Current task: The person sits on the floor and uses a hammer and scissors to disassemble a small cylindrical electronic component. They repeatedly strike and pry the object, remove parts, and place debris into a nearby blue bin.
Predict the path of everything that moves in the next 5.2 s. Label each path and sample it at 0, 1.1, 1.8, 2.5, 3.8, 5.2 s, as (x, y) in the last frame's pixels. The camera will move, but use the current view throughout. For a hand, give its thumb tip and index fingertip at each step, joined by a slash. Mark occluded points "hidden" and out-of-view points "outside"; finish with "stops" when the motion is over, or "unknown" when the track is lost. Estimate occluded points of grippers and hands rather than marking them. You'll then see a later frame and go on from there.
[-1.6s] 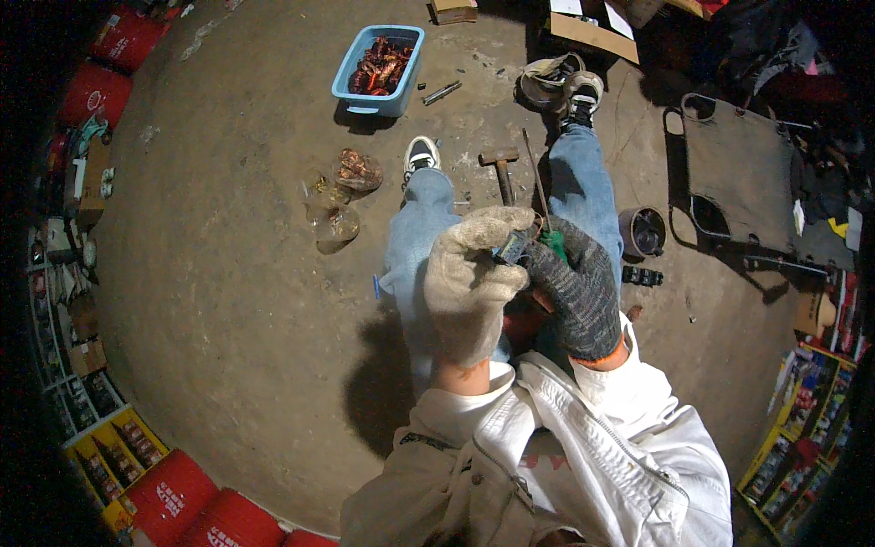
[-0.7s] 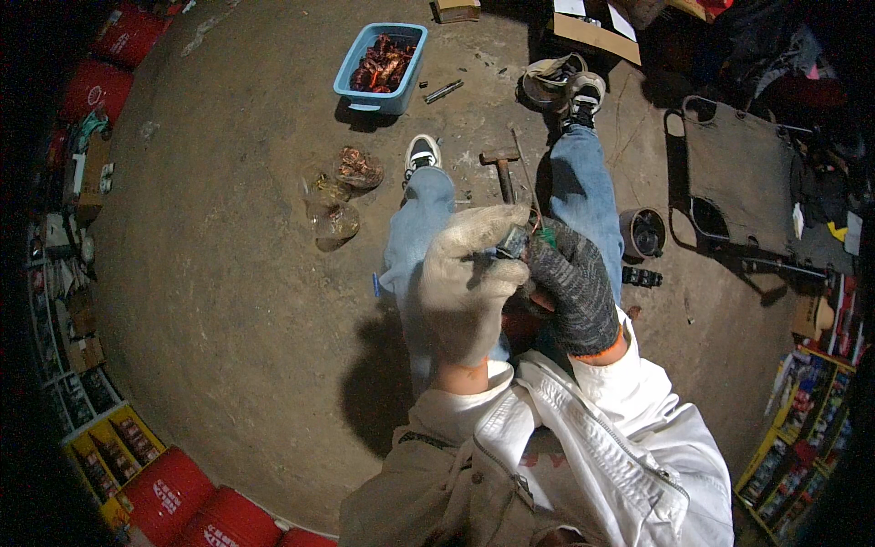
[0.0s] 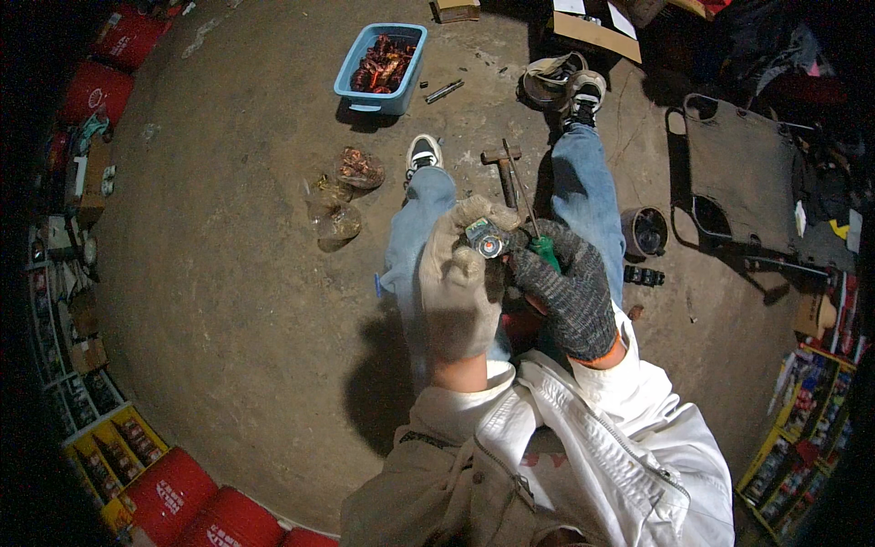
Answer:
small cylindrical electronic component: (488, 242) (353, 253) (369, 238) (453, 249) (479, 236) (488, 231)
orange-handled scissors: hidden (483, 231) (485, 237) (548, 189) (539, 287) (524, 272)
left hand: (471, 245)/(482, 205) (362, 242)/(362, 238) (377, 223)/(370, 215) (410, 247)/(452, 220) (476, 254)/(461, 207) (477, 240)/(469, 204)
right hand: (515, 252)/(503, 259) (488, 266)/(497, 261) (484, 242)/(492, 233) (513, 241)/(520, 217) (540, 308)/(549, 263) (508, 322)/(495, 294)

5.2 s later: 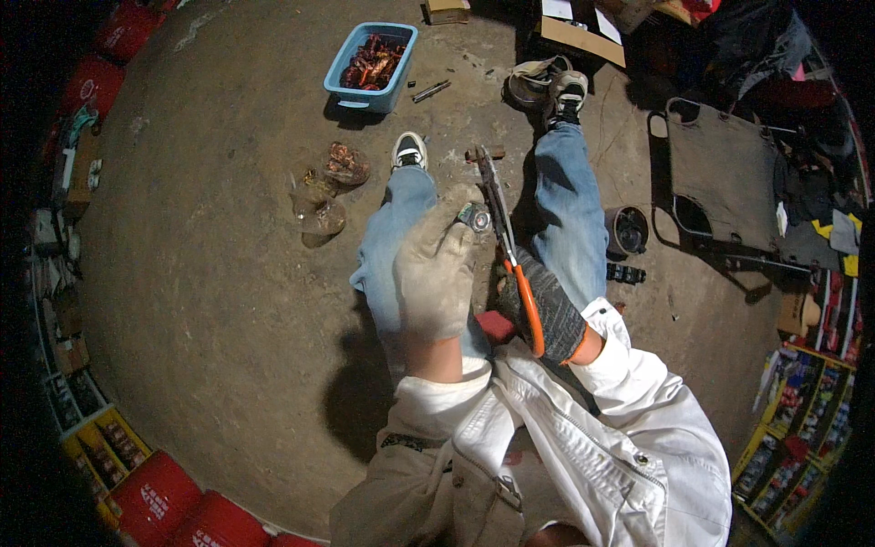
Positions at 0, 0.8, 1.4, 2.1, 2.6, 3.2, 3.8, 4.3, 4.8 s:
small cylindrical electronic component: (476, 217) (438, 209) (451, 214) (450, 215) (454, 213) (451, 217) (450, 215) (455, 213) (447, 208)
orange-handled scissors: (510, 260) (529, 289) (501, 264) (486, 274) (492, 277) (500, 251) stops
left hand: (465, 226)/(457, 192) (442, 224)/(422, 193) (455, 233)/(433, 199) (459, 232)/(436, 197) (456, 225)/(438, 194) (446, 235)/(438, 204) (436, 227)/(433, 196) (449, 221)/(445, 198) (445, 222)/(444, 199)
right hand: (494, 311)/(481, 284) (512, 324)/(504, 302) (497, 294)/(512, 251) (479, 305)/(484, 303) (482, 310)/(487, 275) (493, 285)/(512, 232) (495, 288)/(512, 233) (498, 282)/(516, 234) (493, 275)/(513, 227)

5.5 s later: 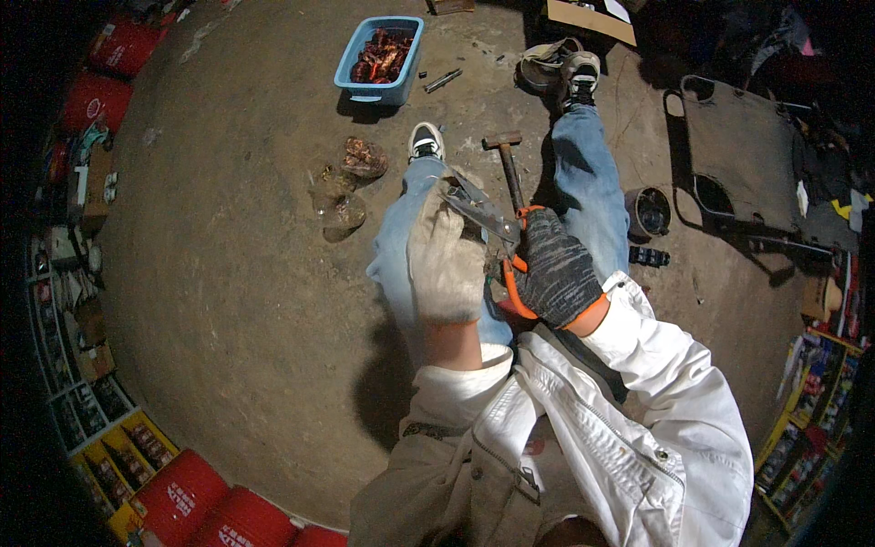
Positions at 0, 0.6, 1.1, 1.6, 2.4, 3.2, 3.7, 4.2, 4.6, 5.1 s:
small cylindrical electronic component: (455, 196) (454, 196) (457, 210) (460, 223) hidden (506, 221) (485, 226) (507, 234) (500, 244) (521, 241)
orange-handled scissors: (511, 238) (511, 242) (508, 264) (514, 269) (553, 211) (593, 213) (595, 196) (600, 217) (591, 212) (573, 207)
left hand: (446, 206)/(452, 177) (433, 207)/(447, 179) (429, 212)/(468, 201) (415, 206)/(460, 187) (472, 205)/(469, 176) (412, 222)/(432, 204) (457, 226)/(465, 201) (529, 251)/(506, 205) (525, 263)/(496, 219) (527, 269)/(502, 224)
right hand: (510, 260)/(526, 209) (505, 271)/(519, 228) (506, 287)/(516, 252) (513, 281)/(506, 285) (495, 239)/(502, 214) (510, 234)/(517, 217) (526, 228)/(530, 220) (520, 241)/(531, 218) (528, 248)/(535, 235) (525, 237)/(518, 228)

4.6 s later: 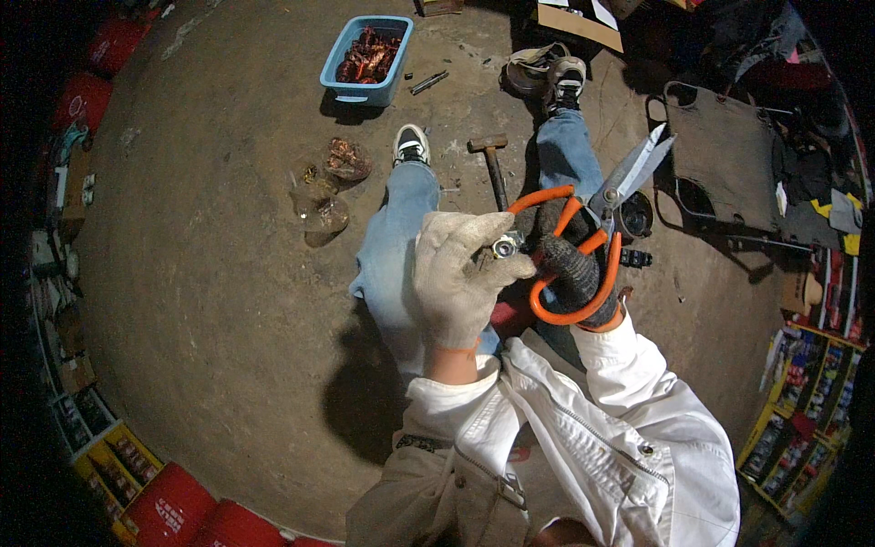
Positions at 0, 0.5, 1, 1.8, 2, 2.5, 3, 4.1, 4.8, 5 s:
small cylindrical electronic component: (506, 246) (526, 243) (510, 247) (508, 246) (509, 245) (511, 258) (508, 265) hidden hidden hidden
orange-handled scissors: (596, 215) (576, 210) (565, 214) (582, 214) (584, 214) (595, 215) (597, 217) (485, 203) (474, 200) (474, 200)
left hand: (530, 265)/(502, 221) (532, 271)/(509, 226) (510, 266)/(501, 225) (485, 258)/(497, 219) (493, 264)/(500, 220) (503, 271)/(497, 241) (507, 278)/(502, 240) (399, 225)/(392, 200) (438, 199)/(435, 170) (441, 181)/(439, 152)
right hand: (536, 250)/(540, 237) (530, 239)/(520, 231) (539, 245)/(515, 231) (530, 253)/(525, 256) (535, 245)/(527, 246) (525, 259)/(519, 236) (547, 260)/(535, 256) (476, 221)/(493, 207) (453, 214)/(452, 205) (465, 192)/(465, 192)

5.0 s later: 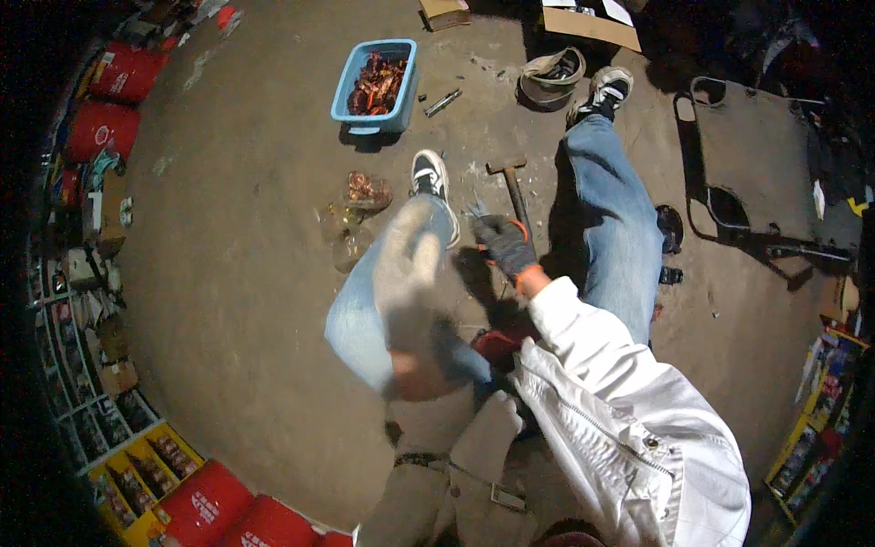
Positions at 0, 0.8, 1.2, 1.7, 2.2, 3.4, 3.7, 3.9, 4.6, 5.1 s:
thin copper wire: hidden hidden hidden hidden hidden (471, 294) (364, 277) (333, 292) (487, 327) (481, 282)
left hand: (427, 244)/(425, 212) (489, 262)/(492, 243) (463, 255)/(470, 255) (482, 272)/(490, 265) (508, 309)/(516, 289) (486, 327)/(500, 302) (382, 316)/(387, 289) (352, 314)/(351, 290) (292, 320)/(289, 304) (262, 326)/(265, 310)
right hand: (470, 233)/(473, 229) (515, 233)/(508, 224) (555, 359)/(547, 317) (539, 417)/(532, 381) (533, 418)/(527, 392) (536, 337)/(525, 304) (518, 360)/(503, 345) (522, 358)/(509, 349) (558, 342)/(549, 327) (596, 290)/(587, 273)

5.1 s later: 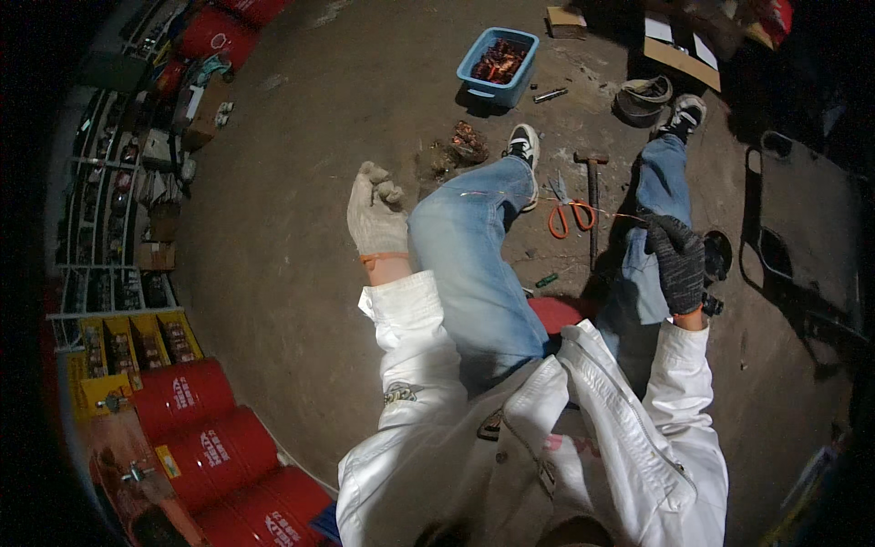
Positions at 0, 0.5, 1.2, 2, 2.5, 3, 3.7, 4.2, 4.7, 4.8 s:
thin copper wire: (558, 202) hidden hidden hidden hidden (499, 33) (459, 17) (522, 70) (551, 65) (569, 74)
left hand: (361, 172)/(367, 165) (387, 215)/(390, 193) (601, 197)/(601, 183) (537, 128)/(541, 135) (540, 176)/(538, 166) (590, 94)/(597, 83) (513, 61)/(520, 71) (563, 95)/(569, 80) (593, 96)/(599, 92) (599, 98)/(608, 94)
right hand: (651, 234)/(646, 220) (631, 223)/(626, 207) (660, 120)/(655, 85) (799, 140)/(792, 126) (763, 123)/(765, 112) (636, 93)/(626, 79) (560, 109)/(553, 95) (575, 101)/(572, 104) (607, 104)/(605, 107) (610, 111)/(611, 113)

